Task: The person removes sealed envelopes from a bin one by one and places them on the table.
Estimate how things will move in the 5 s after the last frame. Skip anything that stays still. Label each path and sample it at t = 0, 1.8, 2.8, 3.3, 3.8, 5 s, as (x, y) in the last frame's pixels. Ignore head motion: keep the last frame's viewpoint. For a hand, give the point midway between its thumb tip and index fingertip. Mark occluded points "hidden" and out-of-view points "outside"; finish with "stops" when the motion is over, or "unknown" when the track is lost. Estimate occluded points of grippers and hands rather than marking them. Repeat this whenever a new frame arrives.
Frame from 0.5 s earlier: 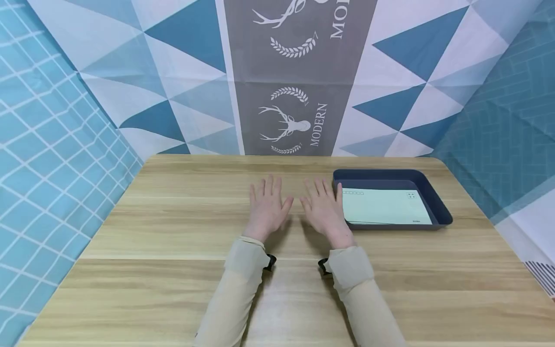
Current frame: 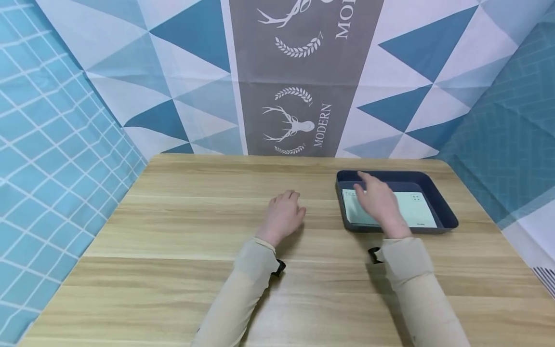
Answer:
dark blue plastic bin: (396, 200) (398, 209) (395, 222) stops
pale green envelope: (392, 209) (392, 209) (391, 230) (388, 227) (380, 202) (358, 164)
left hand: (298, 201) (350, 210) (351, 225) (348, 217) (347, 210) (312, 170)
right hand: (355, 177) (455, 221) (454, 230) stops

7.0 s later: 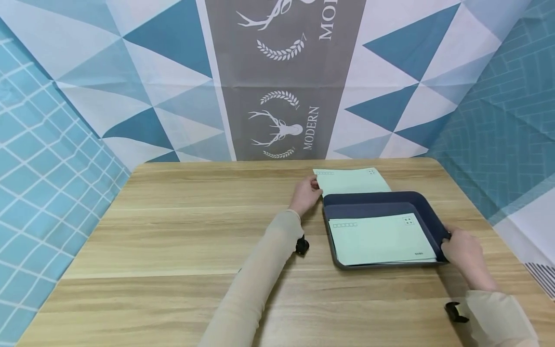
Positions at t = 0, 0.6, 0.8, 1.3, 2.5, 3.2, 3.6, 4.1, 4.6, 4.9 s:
pale green envelope: (381, 239) (381, 239) (381, 239) (381, 239) (384, 239) (386, 239) (393, 235) (393, 229) (395, 227) (382, 209)
left hand: (315, 182) (320, 186) (321, 186) (325, 188) (343, 239) (346, 228) (350, 223) (344, 214) (343, 220) (335, 202)

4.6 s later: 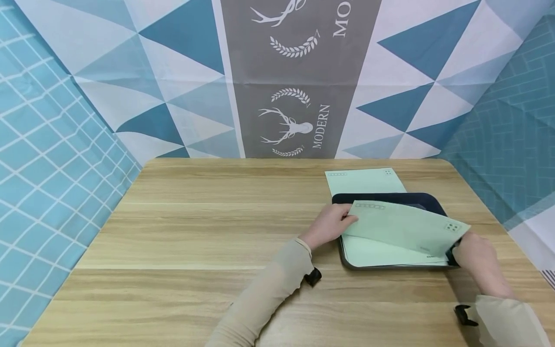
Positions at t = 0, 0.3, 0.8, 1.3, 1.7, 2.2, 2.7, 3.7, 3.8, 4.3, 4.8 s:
pale green envelope: (406, 228) (393, 209) (346, 172) (307, 159) (295, 165) (292, 173) stops
left hand: (353, 220) (345, 201) (303, 171) (270, 158) (259, 162) (255, 168) (253, 173) (255, 176) (255, 176) (278, 178) (346, 220)

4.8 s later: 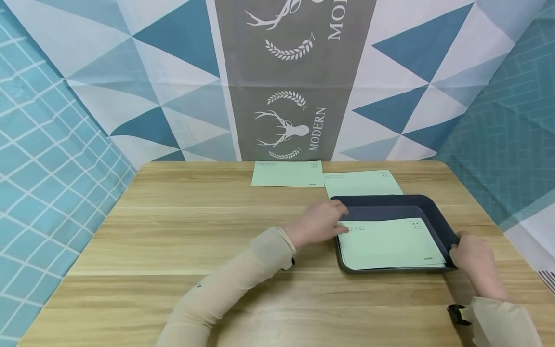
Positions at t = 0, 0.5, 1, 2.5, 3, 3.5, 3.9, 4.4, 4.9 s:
pale green envelope: (389, 244) (389, 244) (391, 244) (399, 236) (387, 220) (375, 206) (341, 191) (304, 183) (284, 182)
left hand: (343, 223) (347, 243) (348, 251) (353, 223) (349, 223) (331, 199) (295, 184) (257, 178) (240, 180)

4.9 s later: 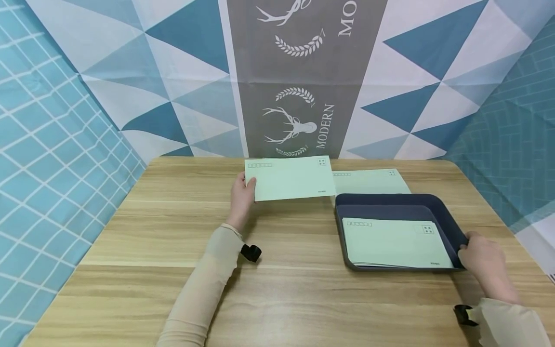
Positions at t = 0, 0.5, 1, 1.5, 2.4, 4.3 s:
pale green envelope: (290, 178) (290, 191) (296, 201) (295, 199) stops
left hand: (247, 175) (251, 184) (257, 191) (255, 192) (251, 198) (335, 214)

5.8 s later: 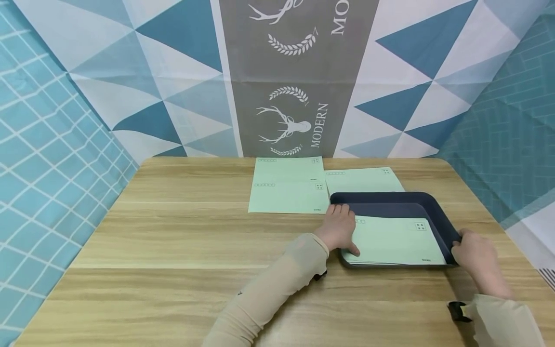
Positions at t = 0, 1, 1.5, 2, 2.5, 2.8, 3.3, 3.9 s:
pale green envelope: (390, 241) (390, 231) (388, 229) (387, 226) (391, 215) (396, 214) (377, 206) (319, 209)
left hand: (352, 238) (347, 219) (350, 222) (353, 221) (354, 210) (349, 205) (316, 196) (265, 198)

